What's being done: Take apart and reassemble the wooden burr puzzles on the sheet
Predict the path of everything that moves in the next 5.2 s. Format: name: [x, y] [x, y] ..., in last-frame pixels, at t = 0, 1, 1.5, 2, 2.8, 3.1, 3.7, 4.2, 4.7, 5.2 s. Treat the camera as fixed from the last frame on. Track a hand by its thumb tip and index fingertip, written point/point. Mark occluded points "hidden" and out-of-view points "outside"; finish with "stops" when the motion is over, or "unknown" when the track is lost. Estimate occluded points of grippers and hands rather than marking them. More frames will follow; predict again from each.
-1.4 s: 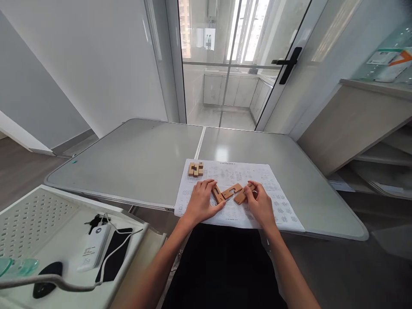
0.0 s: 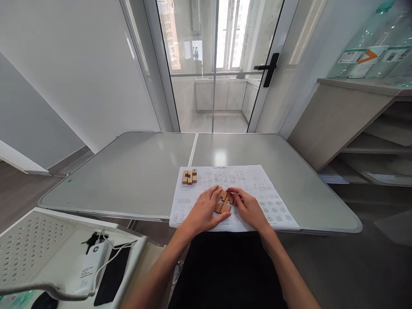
flat brown slotted puzzle piece: [220, 202] [198, 193] [187, 188] stops
flat brown notched puzzle piece: [227, 205] hidden hidden [191, 200] stops
left hand: [229, 215]/[227, 191] [200, 207]/[215, 200] [194, 209]/[210, 203] [196, 213]/[199, 222] stops

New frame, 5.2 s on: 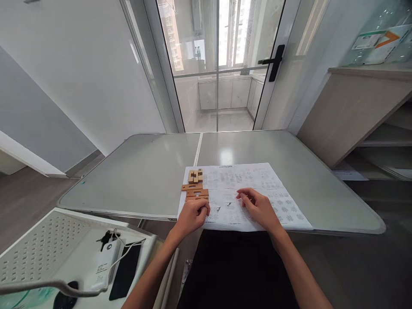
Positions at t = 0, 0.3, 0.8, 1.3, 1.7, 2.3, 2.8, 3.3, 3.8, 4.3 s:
light wooden block burr puzzle: [196, 176] [196, 176] [196, 176] [196, 174] [197, 173] [198, 170] [199, 168] [200, 168] [211, 166] [240, 187]
left hand: [202, 209]/[206, 217] [203, 209]/[207, 218] [191, 184]/[196, 188] [201, 170]/[193, 162] [201, 167]/[194, 164] [211, 173]/[207, 165] [206, 169]/[203, 166] [208, 168]/[204, 167] [219, 166]/[214, 169] [249, 193]/[243, 189]
right hand: [241, 194]/[237, 195] [241, 194]/[237, 195] [242, 194]/[237, 194] [242, 193]/[237, 194] [243, 193]/[238, 193] [244, 192]/[239, 193] [245, 192]/[239, 193] [245, 192]/[240, 193] [245, 192]/[239, 193] [252, 187]/[248, 188]

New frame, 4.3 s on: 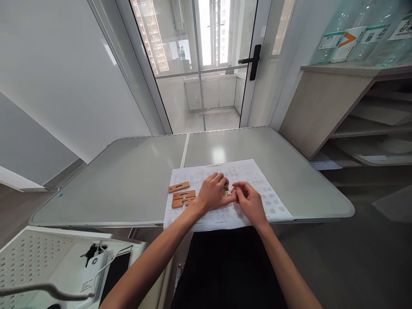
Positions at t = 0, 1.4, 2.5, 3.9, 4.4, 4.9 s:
light wooden block burr puzzle: [225, 187] [218, 193] [215, 193] [220, 199] [215, 201] [211, 202]
left hand: [234, 192]/[228, 189] [210, 200]/[213, 195] [200, 200]/[201, 188] [224, 216]/[220, 187] [221, 215]/[212, 186] [220, 214]/[213, 186]
right hand: [235, 187]/[232, 188] [229, 190]/[227, 190] [222, 198]/[227, 182] [227, 192]/[224, 203] [225, 197]/[223, 200] [219, 203]/[215, 205]

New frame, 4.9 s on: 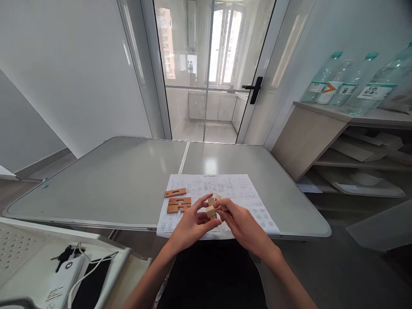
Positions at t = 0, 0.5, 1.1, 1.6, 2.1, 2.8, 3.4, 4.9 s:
light wooden block burr puzzle: [213, 209] [213, 206] [214, 211] [214, 216] [212, 217] [202, 210] [202, 210] [205, 217]
left hand: [221, 221]/[214, 194] [221, 221]/[214, 195] [223, 224]/[219, 197] [223, 232]/[221, 205] [223, 234]/[219, 207] [211, 221]/[206, 202] [212, 221]/[204, 200] [219, 235]/[213, 204]
right hand: [221, 211]/[217, 212] [220, 212]/[217, 212] [218, 213]/[228, 223] [218, 211]/[229, 223] [218, 208]/[227, 225] [216, 208]/[220, 195] [217, 209]/[213, 204] [217, 212]/[212, 209]

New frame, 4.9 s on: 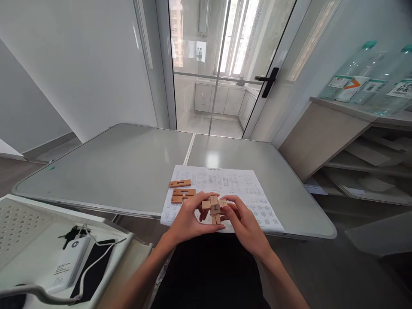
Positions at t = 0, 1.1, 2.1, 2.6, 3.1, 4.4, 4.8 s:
light wooden block burr puzzle: [214, 209] [254, 182] [258, 181] stops
flat brown slotted puzzle piece: [180, 184] [182, 184] [195, 192] [194, 193] [193, 185] [201, 188] [201, 186]
flat brown notched puzzle piece: [184, 192] [184, 192] [198, 199] stops
flat brown notched puzzle piece: [180, 199] [180, 199] [199, 206] [196, 209] [203, 208] [204, 197] [205, 196]
left hand: [225, 227]/[220, 196] [188, 203]/[183, 179] [194, 193]/[193, 184] [193, 191]/[193, 194] [191, 187]/[194, 189] [197, 200]/[201, 187] [196, 198]/[200, 186]
right hand: [225, 205]/[218, 201] [262, 179]/[260, 184] [220, 202]/[217, 197] [203, 214]/[203, 209] [206, 210]/[211, 213] [208, 198]/[206, 208] [212, 199]/[208, 210]

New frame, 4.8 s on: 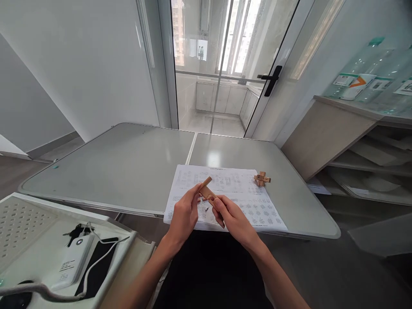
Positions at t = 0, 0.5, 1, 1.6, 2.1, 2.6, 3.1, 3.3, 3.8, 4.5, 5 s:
flat brown slotted puzzle piece: [203, 185] [206, 187] [207, 191] [200, 199] [188, 205] [187, 189] [191, 192] [191, 191] [187, 203] [185, 211] [184, 210]
flat brown notched puzzle piece: [200, 198] [200, 198] [200, 198] [200, 198] [200, 198] [200, 197] [214, 189] [217, 188] [195, 193] [189, 199] [189, 198]
flat brown notched puzzle piece: [209, 195] [209, 196] [209, 202] [205, 202] [198, 210] [191, 200] [192, 204] [193, 204] [192, 210] [188, 216] [187, 214]
left hand: [198, 196]/[203, 185] [199, 199]/[206, 185] [202, 200]/[207, 190] [201, 209]/[194, 184] [194, 206]/[192, 202] [182, 185]/[185, 194] [186, 186]/[189, 197] [187, 186]/[189, 197] [188, 188]/[192, 199] [186, 191]/[187, 205] [185, 190]/[188, 202]
right hand: [214, 198]/[211, 209] [212, 199]/[208, 207] [209, 198]/[207, 208] [208, 199]/[208, 211] [200, 202]/[200, 216] [202, 203]/[201, 197] [216, 186]/[215, 190] [218, 181]/[214, 188] [197, 191]/[193, 192] [191, 193]/[193, 197] [198, 191]/[195, 196]

